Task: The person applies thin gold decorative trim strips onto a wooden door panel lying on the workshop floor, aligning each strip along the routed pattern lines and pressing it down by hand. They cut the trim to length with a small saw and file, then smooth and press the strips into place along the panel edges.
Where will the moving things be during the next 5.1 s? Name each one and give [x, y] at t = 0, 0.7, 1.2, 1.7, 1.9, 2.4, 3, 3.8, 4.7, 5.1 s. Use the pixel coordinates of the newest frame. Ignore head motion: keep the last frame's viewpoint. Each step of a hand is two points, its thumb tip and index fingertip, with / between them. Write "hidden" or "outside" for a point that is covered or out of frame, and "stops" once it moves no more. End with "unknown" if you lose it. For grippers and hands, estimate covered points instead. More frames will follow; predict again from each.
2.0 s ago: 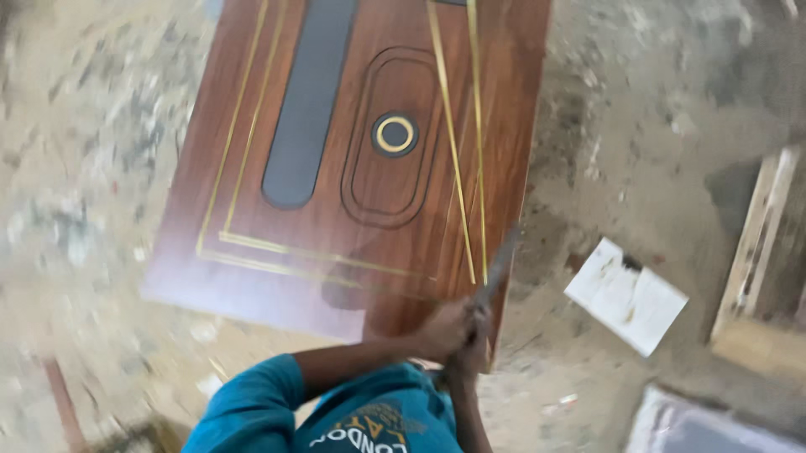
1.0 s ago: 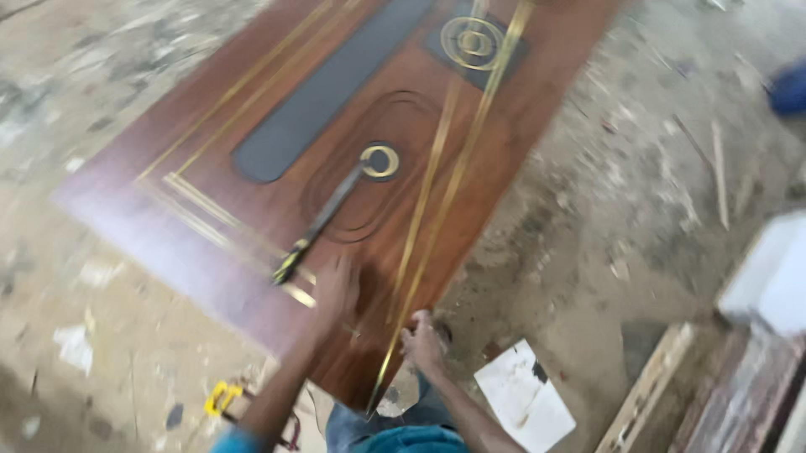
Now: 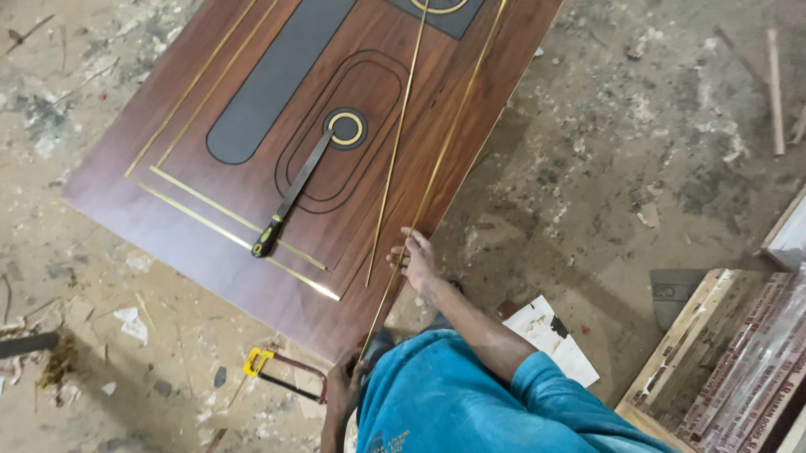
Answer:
long thin gold trim strip: [453, 126] [467, 91] [485, 51] [441, 132] [438, 142] [433, 161] [450, 155] [482, 62] stops
long thin gold trim strip: [402, 113] [402, 113] [402, 113] [402, 113] [402, 113] [402, 113] [402, 113] [402, 113] [424, 62] [464, 52]
left hand: [362, 361]/[364, 352] [359, 309]/[363, 298] [371, 248]/[362, 243] [297, 239]/[297, 241] [309, 301]/[309, 302] [348, 304]/[345, 303] [336, 294]/[315, 283] [342, 278]/[326, 265] [358, 294]/[355, 281] [346, 290]/[343, 279]
right hand: [409, 233]/[403, 227] [423, 175]/[415, 176] [423, 166]/[414, 170] [404, 151]/[409, 152] [407, 152]/[411, 153] [419, 155]/[426, 155] [418, 152]/[427, 153] [414, 146]/[425, 152] [386, 165]/[385, 164] [401, 164]/[397, 169]

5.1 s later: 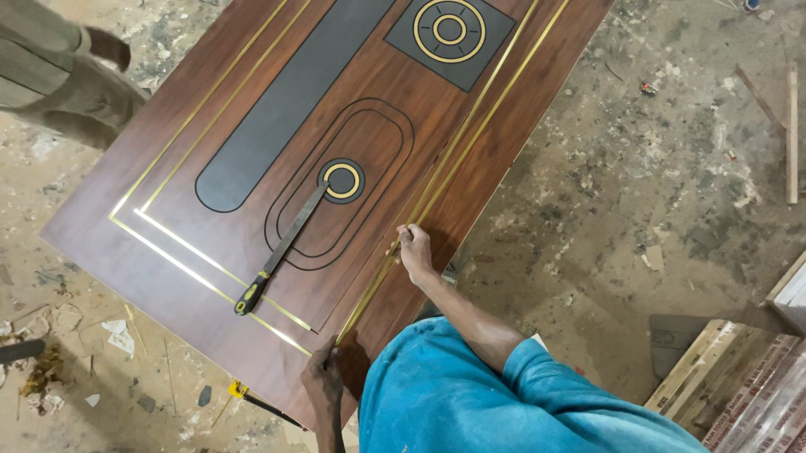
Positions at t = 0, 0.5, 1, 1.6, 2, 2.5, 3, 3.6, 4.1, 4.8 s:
flat metal file with black and yellow handle: [283, 248] [283, 248] [283, 248] [283, 248] [283, 248] [281, 234] [380, 355] outside outside outside
long thin gold trim strip: [474, 108] [484, 105] [456, 131] [422, 188] [433, 154] [418, 148] [421, 178] [389, 219] [367, 287] [347, 302]
left hand: [334, 351]/[332, 339] [323, 352]/[321, 343] [314, 334]/[309, 324] [316, 343]/[319, 338] [311, 340]/[310, 332] [315, 368]/[317, 360] [303, 342]/[316, 327] [304, 344]/[315, 347] [277, 433]/[280, 439] [263, 448]/[265, 451]
right hand: [399, 225]/[395, 229] [398, 228]/[395, 235] [401, 223]/[401, 214] [396, 224]/[393, 218] [366, 231]/[363, 226] [236, 271]/[252, 275] [382, 430]/[395, 396] outside outside outside

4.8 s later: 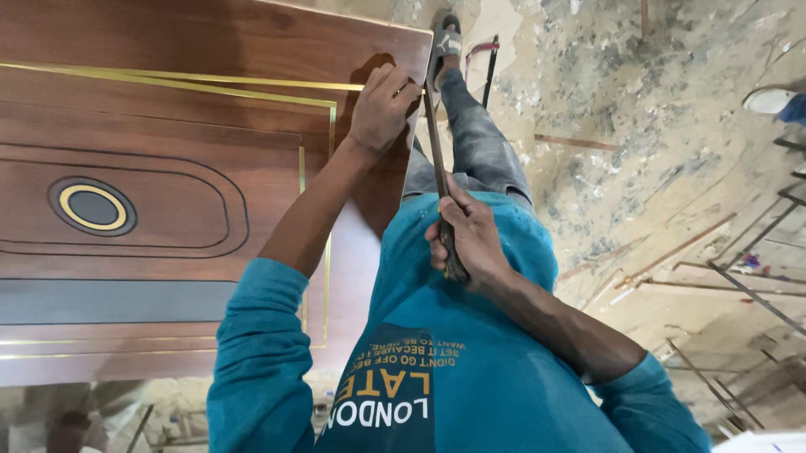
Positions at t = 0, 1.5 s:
flat metal file with black and yellow handle: [440, 176] [439, 109]
long thin gold trim strip: [201, 78] [127, 51]
left hand: [412, 97]/[415, 92] [416, 66]/[415, 61]
right hand: [445, 200]/[441, 172] [446, 106]/[437, 93]

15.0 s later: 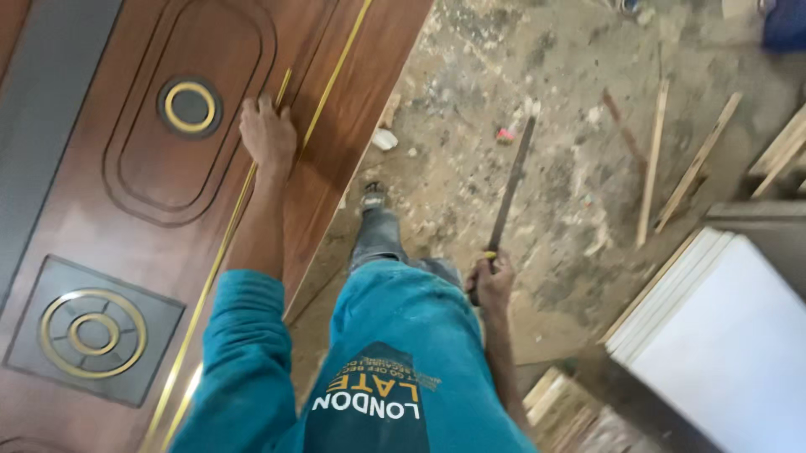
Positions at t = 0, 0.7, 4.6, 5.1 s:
flat metal file with black and yellow handle: [505, 206] outside hidden outside
long thin gold trim strip: [217, 267] [349, 101] hidden hidden
left hand: [288, 104]/[273, 97] outside unknown
right hand: [480, 251]/[483, 247] outside outside outside

